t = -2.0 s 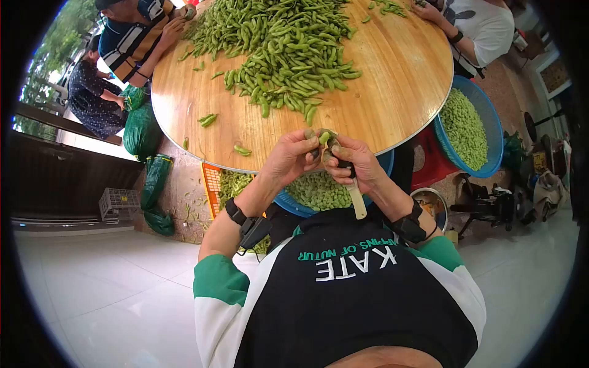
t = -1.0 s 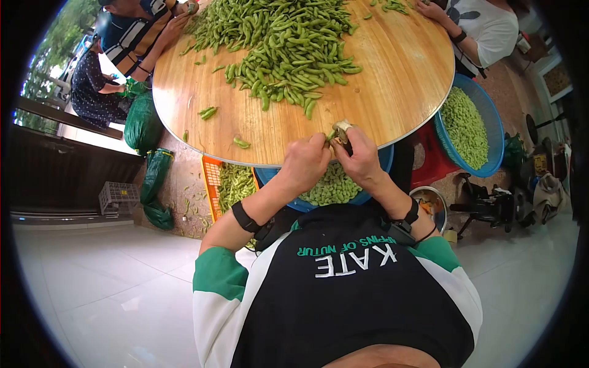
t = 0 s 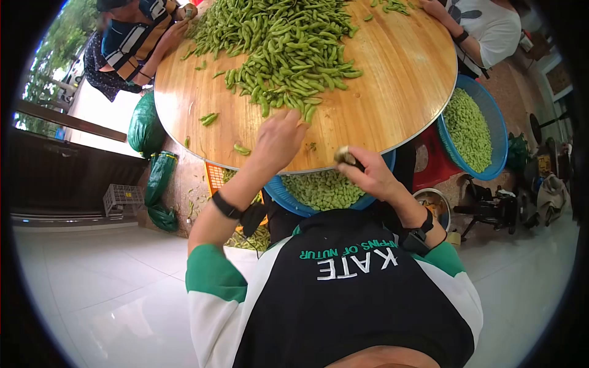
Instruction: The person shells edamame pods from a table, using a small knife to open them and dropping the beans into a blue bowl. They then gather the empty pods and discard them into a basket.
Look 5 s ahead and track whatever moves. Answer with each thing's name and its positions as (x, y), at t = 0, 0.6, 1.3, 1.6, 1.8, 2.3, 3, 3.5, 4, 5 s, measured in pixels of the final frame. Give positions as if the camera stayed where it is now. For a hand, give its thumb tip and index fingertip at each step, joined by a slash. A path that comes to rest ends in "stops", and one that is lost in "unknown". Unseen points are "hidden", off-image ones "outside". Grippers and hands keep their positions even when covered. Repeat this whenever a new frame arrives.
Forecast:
small knife with cream and black handle: (359, 166) (354, 173) (353, 179) (357, 184) (358, 186) (357, 151) (366, 177) (360, 165) (360, 176) (353, 168)
green edamame pod: hidden (326, 127) (326, 132) (331, 131) (332, 134) (339, 136) (340, 180) (300, 168) (262, 157) (262, 157)
green edamame pod: hidden (311, 113) (311, 113) (311, 113) (311, 113) (311, 113) (311, 113) (311, 113) (333, 127) (334, 158)
left hand: (306, 126)/(297, 123) (319, 130)/(320, 134) (314, 130)/(323, 130) (324, 138)/(324, 138) (324, 143)/(320, 138) (331, 146)/(328, 148) (327, 184)/(329, 178) (300, 131)/(302, 123) (330, 130)/(329, 132) (329, 149)/(331, 153)
right hand: (341, 171)/(338, 162) (340, 135)/(326, 126) (338, 141)/(324, 130) (345, 138)/(329, 128) (345, 140)/(328, 130) (340, 147)/(341, 138) (358, 176)/(354, 167) (346, 168)/(341, 157) (350, 136)/(338, 125) (341, 166)/(340, 147)

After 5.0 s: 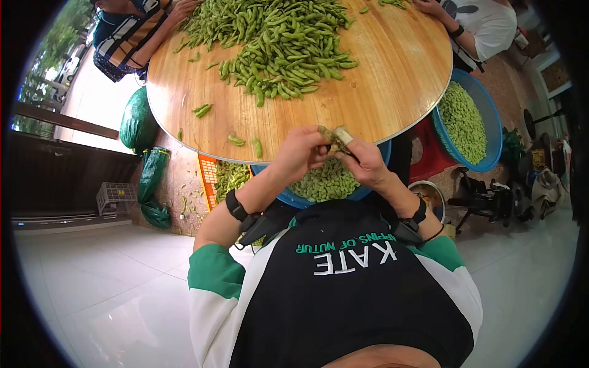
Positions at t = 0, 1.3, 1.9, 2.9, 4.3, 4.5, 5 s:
small knife with cream and black handle: (352, 156) (350, 165) (344, 169) (350, 178) (351, 146) (353, 145) (356, 159)
green edamame pod: hidden hidden (315, 117) (324, 125) (336, 140) (337, 147) (339, 156)
left hand: (326, 138)/(328, 141) (260, 101)/(250, 100) (308, 128)/(308, 127) (317, 131)/(309, 125) (328, 151)/(325, 152) (327, 156)/(326, 158) (335, 164)/(334, 163)
right hand: (339, 155)/(338, 136) (337, 139)/(327, 125) (329, 133)/(312, 123) (337, 131)/(321, 123) (342, 145)/(342, 130) (344, 142)/(344, 131) (348, 156)/(347, 146)

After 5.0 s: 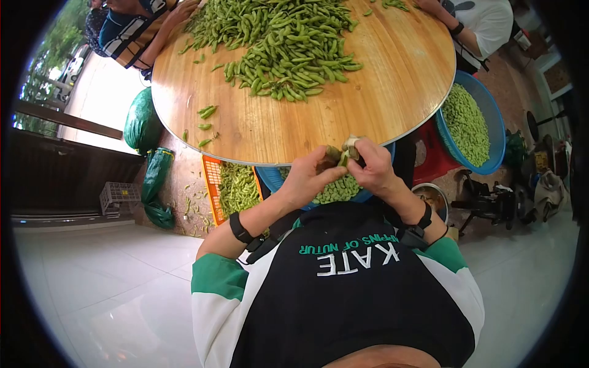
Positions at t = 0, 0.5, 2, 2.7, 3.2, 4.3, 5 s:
small knife with cream and black handle: (360, 161) (358, 166) (354, 177) (354, 180) (357, 143) (364, 173) (363, 184)
green edamame pod: (343, 158) (257, 129) (258, 113) stops
green edamame pod: hidden hidden (331, 123) (333, 121) (339, 135) (330, 148) (337, 141)
left hand: (339, 165)/(339, 165) (248, 128)/(252, 125) (318, 128)/(326, 128) (323, 129)/(323, 134) (333, 144)/(330, 144) (325, 140)/(331, 134) (331, 143)/(336, 143)
right hand: (352, 158)/(351, 148) (347, 171)/(339, 154) (345, 132)/(332, 129) (345, 131)/(332, 128) (342, 140)/(343, 122) (343, 154)/(339, 149) (348, 152)/(335, 149)

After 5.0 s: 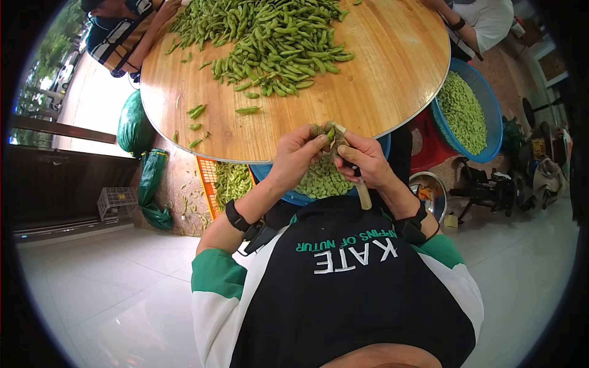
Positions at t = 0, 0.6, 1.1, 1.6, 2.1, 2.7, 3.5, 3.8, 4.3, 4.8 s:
small knife with cream and black handle: (359, 179) (360, 175) (357, 151) (352, 163) (356, 171) (344, 172) (352, 181) (346, 181) (346, 146) (344, 157)
green edamame pod: (330, 135) (333, 141) (337, 145) hidden hidden hidden hidden hidden hidden hidden
green edamame pod: hidden hidden hidden hidden hidden (315, 121) (327, 125) (323, 123) (326, 136) hidden
left hand: (324, 137)/(329, 138) (326, 138)/(327, 143) (330, 148)/(329, 150) (263, 116)/(262, 110) (238, 89)/(234, 84) (311, 129)/(311, 128) (318, 134)/(316, 130) (317, 130)/(317, 131) (324, 142)/(320, 142) (231, 132)/(235, 120)
right hand: (342, 147)/(329, 144) (339, 153)/(332, 143) (340, 151)/(338, 143) (342, 164)/(340, 157) (335, 146)/(323, 133) (328, 134)/(311, 129) (338, 130)/(323, 123) (335, 132)/(323, 127) (338, 139)/(339, 123) (336, 155)/(333, 146)

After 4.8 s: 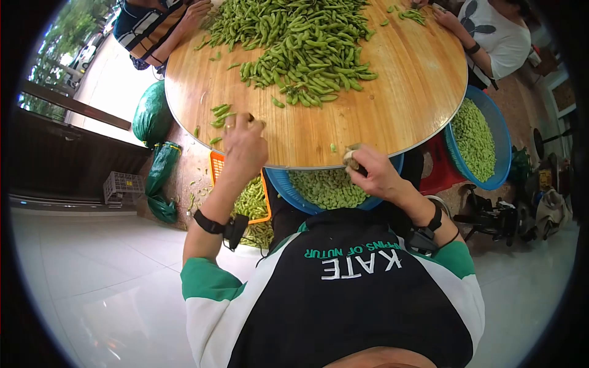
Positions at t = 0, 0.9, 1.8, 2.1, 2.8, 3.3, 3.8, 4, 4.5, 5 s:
small knife with cream and black handle: (361, 170) (361, 183) (366, 191) (363, 193) (368, 182) (372, 158) (391, 175) (390, 172) stops
green edamame pod: (278, 102) (336, 137) (342, 144) (343, 139) (345, 133) (347, 154) (284, 128) (261, 119) stops
left hand: (256, 134)/(261, 123) (331, 139)/(333, 140) (335, 145)/(339, 145) (336, 144)/(334, 136) (342, 140)/(342, 138) (342, 151)/(344, 155) (261, 117)/(260, 112) (327, 151)/(326, 140) (305, 97)/(303, 89) (259, 96)/(258, 93)
right hand: (353, 167)/(351, 159) (347, 149)/(334, 141) (354, 157)/(340, 147) (354, 147)/(344, 143) (353, 156)/(344, 148) (356, 152)/(355, 149) (377, 147)/(376, 146) (374, 145)/(373, 141) stops

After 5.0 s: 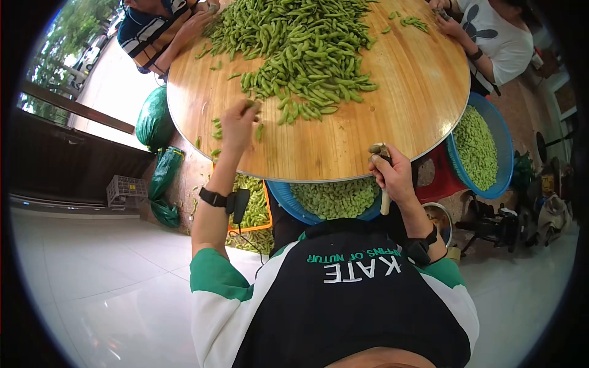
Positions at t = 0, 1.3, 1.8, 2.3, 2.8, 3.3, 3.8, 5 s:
small knife with cream and black handle: (386, 184) (371, 182) (374, 164) (375, 179) (375, 196) (350, 217) (361, 201) (369, 205)
green edamame pod: hidden (350, 151) (355, 162) (362, 172) (354, 173) (297, 142) (248, 118) (248, 118)
green edamame pod: hidden (286, 117) (286, 117) (286, 117) (286, 117) (314, 132) (345, 151) (347, 154)
left hand: (259, 109)/(258, 106) (346, 160)/(339, 159) (350, 158)/(351, 171) (357, 172)/(363, 174) (350, 175)/(350, 171) (279, 118)/(276, 113) (333, 156)/(336, 158) (344, 160)/(344, 156)
right hand: (375, 157)/(371, 152) (353, 153)/(351, 152) (359, 161)/(359, 160) (366, 173)/(371, 170) (362, 173)/(360, 172) (341, 186)/(332, 188) (355, 165)/(341, 156) (362, 162)/(350, 158)

